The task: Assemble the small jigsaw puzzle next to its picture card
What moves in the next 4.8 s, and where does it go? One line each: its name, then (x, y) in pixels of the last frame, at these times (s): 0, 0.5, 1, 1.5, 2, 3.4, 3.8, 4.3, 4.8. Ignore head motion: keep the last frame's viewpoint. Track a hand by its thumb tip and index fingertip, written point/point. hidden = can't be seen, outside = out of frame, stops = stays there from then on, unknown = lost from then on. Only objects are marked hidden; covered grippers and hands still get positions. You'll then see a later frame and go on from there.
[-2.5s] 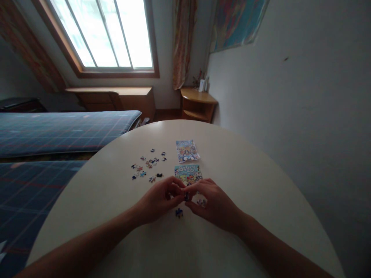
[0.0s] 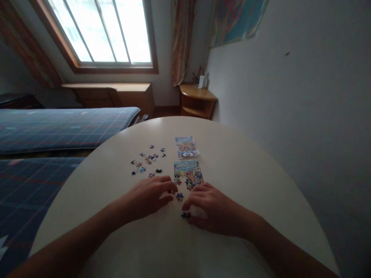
dark blue puzzle piece: (185, 215) (186, 216) (185, 215) (184, 214) (197, 215) (190, 206) (191, 208) (191, 208) (197, 213)
left hand: (171, 197)/(176, 195) (173, 210)/(173, 207) (186, 230)/(186, 226) (171, 206)/(184, 200) (172, 214)/(186, 207) (167, 198)/(178, 197) (165, 200)/(176, 201) (161, 186)/(165, 188) (167, 186)/(170, 190)
right hand: (189, 218)/(185, 212) (186, 203)/(179, 202) (190, 204)/(187, 205) (189, 220)/(185, 217) (204, 216)/(203, 220) (194, 212)/(194, 208) (200, 216)/(196, 206) (199, 214)/(192, 205) (202, 211)/(193, 216)

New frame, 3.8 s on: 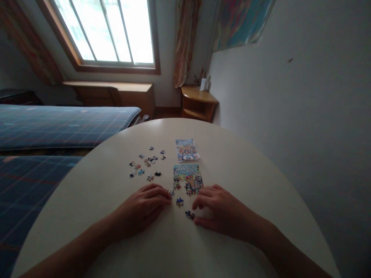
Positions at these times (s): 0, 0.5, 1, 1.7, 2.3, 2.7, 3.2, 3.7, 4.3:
dark blue puzzle piece: (190, 215) (190, 214) (195, 220) (209, 216) stops
left hand: (163, 205)/(174, 206) (159, 190)/(163, 192) (165, 191)/(168, 194) (160, 189)/(163, 191) (170, 213)/(181, 206) outside/(219, 240) (211, 275)/(217, 239) (210, 270)/(216, 234) (203, 246)/(211, 218)
right hand: (198, 222)/(195, 212) (197, 221)/(191, 211) (201, 218)/(191, 222) (217, 222)/(212, 215) (213, 207)/(203, 203) (206, 204)/(199, 202) (210, 204)/(201, 199) (209, 202)/(201, 197) (208, 198)/(204, 198)

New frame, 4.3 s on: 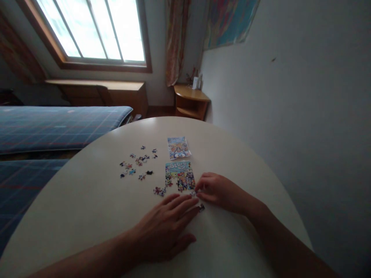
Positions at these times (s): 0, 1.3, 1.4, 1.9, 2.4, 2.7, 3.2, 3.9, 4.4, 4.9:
multicolored edge puzzle piece: (146, 158) (146, 158) (146, 158) (146, 158) (146, 158) (146, 158) (146, 158) hidden hidden (149, 165)
left hand: (194, 239)/(202, 212) (186, 226)/(195, 200) (186, 224)/(195, 200) (180, 210)/(188, 198) (135, 164)/(134, 168) (142, 174)/(140, 172) (135, 161)/(136, 160) (148, 165)/(151, 154) (148, 163)/(150, 160) (149, 166)/(151, 161)
right hand: (199, 193)/(196, 194) (202, 199)/(198, 197) (202, 207)/(201, 204) (199, 208)/(199, 206) (202, 187)/(200, 187) (202, 184)/(197, 174) (203, 180)/(201, 176) stops

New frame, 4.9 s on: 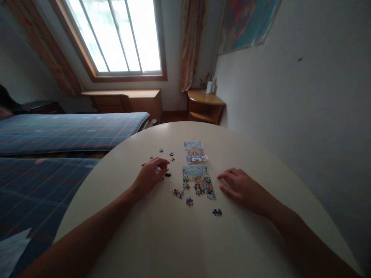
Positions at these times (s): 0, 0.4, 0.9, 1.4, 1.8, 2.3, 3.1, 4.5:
multicolored edge puzzle piece: (168, 168) (182, 178) (194, 192) (192, 205) (190, 208) (190, 209) (193, 213) (192, 214)
black puzzle piece: (168, 175) (168, 175) (168, 175) (168, 175) (168, 175) (168, 175) (169, 176) (202, 203)
left hand: (167, 168)/(169, 164) (182, 179)/(179, 173) (192, 192)/(189, 185) (182, 202)/(189, 200) (182, 206)/(190, 205) (160, 168)/(163, 167) (167, 177)/(168, 176) (162, 182)/(163, 178)
right hand: (222, 185)/(217, 180) (207, 190)/(205, 186) (194, 198)/(191, 193) (192, 209)/(189, 208) (192, 211)/(191, 209) (192, 210)/(193, 214) (202, 213)/(198, 212) (204, 207)/(201, 202)

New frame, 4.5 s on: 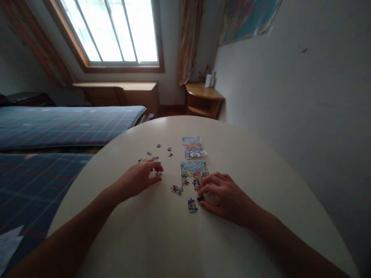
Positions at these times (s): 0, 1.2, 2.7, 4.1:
light blue puzzle piece: (179, 192) (179, 191) (201, 187) (209, 192)
left hand: (160, 178)/(161, 173) (180, 195)/(181, 192) (192, 197)/(197, 190) (197, 220)/(208, 204)
right hand: (202, 202)/(200, 197) (203, 194)/(199, 193) (205, 187)/(201, 185) (214, 194)/(210, 193)

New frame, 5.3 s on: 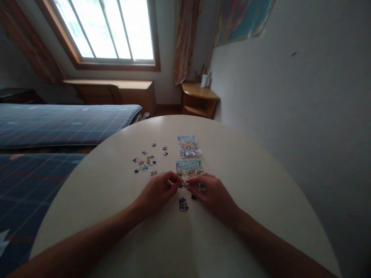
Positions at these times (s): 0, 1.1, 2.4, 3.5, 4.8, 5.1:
light blue puzzle piece: (184, 184) (180, 191) (181, 191) hidden hidden hidden
red patterned puzzle piece: hidden (171, 189) (168, 187) (188, 185) (189, 186) (188, 189)
left hand: (178, 183)/(180, 184) (167, 189)/(169, 187) (165, 189)/(166, 187) (188, 185)/(185, 186) stops
right hand: (188, 187)/(185, 182) (186, 194)/(182, 188) (194, 186)/(191, 182) (190, 194)/(189, 186) (192, 192)/(194, 189) (191, 199)/(186, 184)

